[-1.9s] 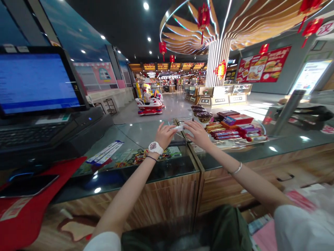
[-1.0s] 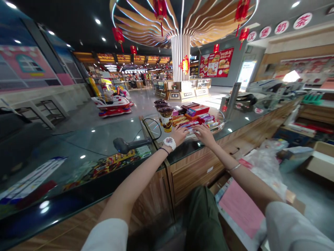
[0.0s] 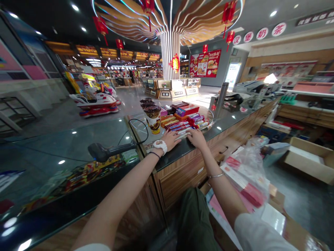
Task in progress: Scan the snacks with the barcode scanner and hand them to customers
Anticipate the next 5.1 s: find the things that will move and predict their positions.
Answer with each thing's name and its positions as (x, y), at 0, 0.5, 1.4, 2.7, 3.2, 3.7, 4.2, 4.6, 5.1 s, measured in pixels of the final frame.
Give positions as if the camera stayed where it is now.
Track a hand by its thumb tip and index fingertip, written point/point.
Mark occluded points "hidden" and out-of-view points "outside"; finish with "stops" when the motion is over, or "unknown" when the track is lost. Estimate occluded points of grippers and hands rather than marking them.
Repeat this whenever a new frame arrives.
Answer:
white and blue snack stick packet: (7, 182) (7, 182) (7, 182) (7, 182) (7, 182) (7, 182) (6, 211) (23, 192) (76, 145)
left hand: (180, 140)/(180, 137) (179, 140)/(180, 136) (164, 141)/(165, 132) outside outside outside/(1, 223) outside/(8, 221) (5, 205)/(20, 201) (64, 159)/(77, 149)
right hand: (188, 135)/(185, 133) (186, 136)/(184, 132) (175, 137)/(173, 128) (23, 201)/(2, 192) (15, 213)/outside (14, 215)/outside (23, 212)/(7, 213) (38, 188)/(29, 192) (83, 147)/(81, 146)

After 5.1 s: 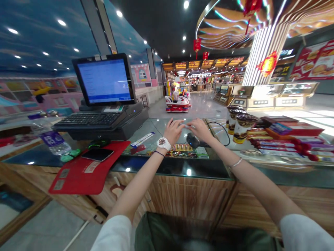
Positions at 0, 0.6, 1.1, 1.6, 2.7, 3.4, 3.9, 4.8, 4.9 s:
white and blue snack stick packet: (184, 125) (197, 124) (193, 126) (193, 126) (187, 125) (182, 124) stops
black handheld barcode scanner: (196, 142) (196, 142) (196, 142) (196, 142) (197, 141) (203, 128) (202, 129) (196, 139) (195, 140)
left hand: (179, 131)/(185, 127) (193, 128)/(196, 127) (188, 128)/(191, 126) (189, 129)/(190, 127) (184, 128)/(185, 126) (179, 128)/(181, 126) stops
right hand: (187, 127)/(185, 127) (196, 126)/(194, 126) (196, 129)/(195, 125) (197, 130)/(195, 122) (203, 148)/(198, 140) (204, 135)/(205, 132) (203, 135)/(205, 133) (200, 145)/(197, 137) (199, 147)/(196, 139)

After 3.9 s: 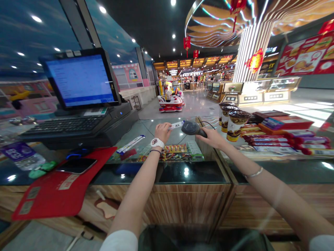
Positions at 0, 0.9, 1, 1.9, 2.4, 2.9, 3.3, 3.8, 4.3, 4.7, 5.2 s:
white and blue snack stick packet: (174, 125) (175, 126) (175, 126) (214, 130) (306, 145) outside outside outside (287, 162) stops
black handheld barcode scanner: (194, 129) (188, 140) (188, 142) stops
left hand: (170, 129)/(172, 127) (171, 129)/(173, 127) (172, 130)/(173, 127) (201, 132)/(202, 129) (238, 141)/(244, 137) (262, 146)/(269, 144) (262, 147)/(268, 146) (269, 151)/(269, 148) (271, 153)/(271, 148) (267, 150)/(270, 144) (235, 144)/(238, 135)
right hand: (196, 136)/(198, 134) (193, 147)/(189, 138) (193, 148)/(189, 140) (215, 136)/(211, 127) (257, 141)/(251, 136) (291, 147)/(283, 142) (288, 149)/(280, 143) (290, 148)/(280, 145) (296, 149)/(286, 146) (287, 148)/(283, 138) (252, 144)/(251, 132)

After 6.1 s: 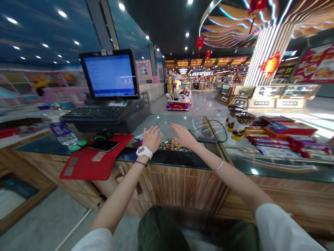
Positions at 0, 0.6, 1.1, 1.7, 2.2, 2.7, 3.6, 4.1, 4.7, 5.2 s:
white and blue snack stick packet: (162, 128) (162, 128) (143, 135) (146, 131) (165, 125) (192, 121) (197, 117) (189, 117) (187, 117) (184, 117)
black handheld barcode scanner: (200, 139) (200, 139) (200, 139) (200, 139) (200, 139) (200, 139) (200, 139) (195, 136) (196, 132) (204, 120)
left hand: (161, 135)/(161, 130) (146, 136)/(146, 131) (147, 139)/(149, 137) (151, 136)/(151, 134) (164, 129)/(166, 127) (187, 125)/(189, 122) (190, 121)/(192, 118) (184, 121)/(186, 118) (184, 121)/(185, 118) (182, 121)/(182, 118)
right hand: (173, 136)/(168, 127) (154, 138)/(150, 130) (156, 136)/(151, 131) (158, 132)/(155, 132) (173, 128)/(169, 124) (197, 126)/(194, 120) (204, 125)/(202, 119) (197, 145)/(193, 135) (199, 138)/(195, 131) (202, 126)/(204, 125)

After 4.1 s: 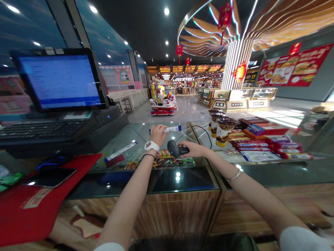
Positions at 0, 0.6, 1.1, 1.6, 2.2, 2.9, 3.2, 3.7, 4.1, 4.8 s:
white and blue snack stick packet: (168, 130) (166, 129) (162, 130) (163, 130) (165, 130) (167, 128) (171, 129) (190, 133) (221, 140) (258, 144)
black handheld barcode scanner: (178, 149) (179, 145) (186, 131) (183, 135) (182, 136) (178, 148) stops
left hand: (166, 132)/(168, 128) (165, 132)/(166, 128) (163, 132)/(164, 129) (163, 133)/(164, 130) (163, 133)/(164, 130) (165, 131)/(167, 128) (170, 132)/(170, 128) (189, 135)/(190, 131) (216, 143)/(217, 137) (247, 148)/(254, 146)
right hand: (182, 159)/(177, 147) (184, 151)/(178, 143) (185, 137)/(188, 135) (183, 141)/(187, 140) (182, 143)/(184, 140) (181, 155)/(179, 147) (180, 152)/(178, 144) (200, 138)/(196, 131) (228, 144)/(226, 139) (269, 149)/(264, 142)

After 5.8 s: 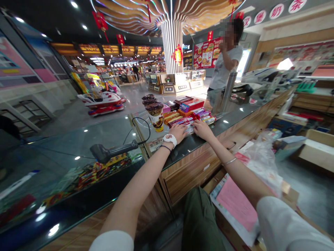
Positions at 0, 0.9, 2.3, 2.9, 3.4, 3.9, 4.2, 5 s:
white and blue snack stick packet: (189, 130) hidden hidden hidden hidden hidden (185, 138) (185, 138)
white and blue snack stick packet: (16, 185) (16, 185) (16, 185) (16, 185) (15, 206) (28, 186) (61, 162) (99, 138)
left hand: (188, 132)/(188, 129) (161, 142)/(160, 131) (10, 208)/(6, 194) (8, 215)/(14, 203) (10, 214)/(19, 206) (26, 197)/(37, 183) (57, 171)/(66, 161) (89, 148)/(95, 140)
right hand: (195, 127)/(190, 126) (169, 140)/(163, 128) (36, 208)/(8, 197) (16, 216)/(30, 193) (36, 204)/(28, 189) (52, 181)/(34, 181) (74, 159)/(66, 158) (108, 131)/(116, 136)

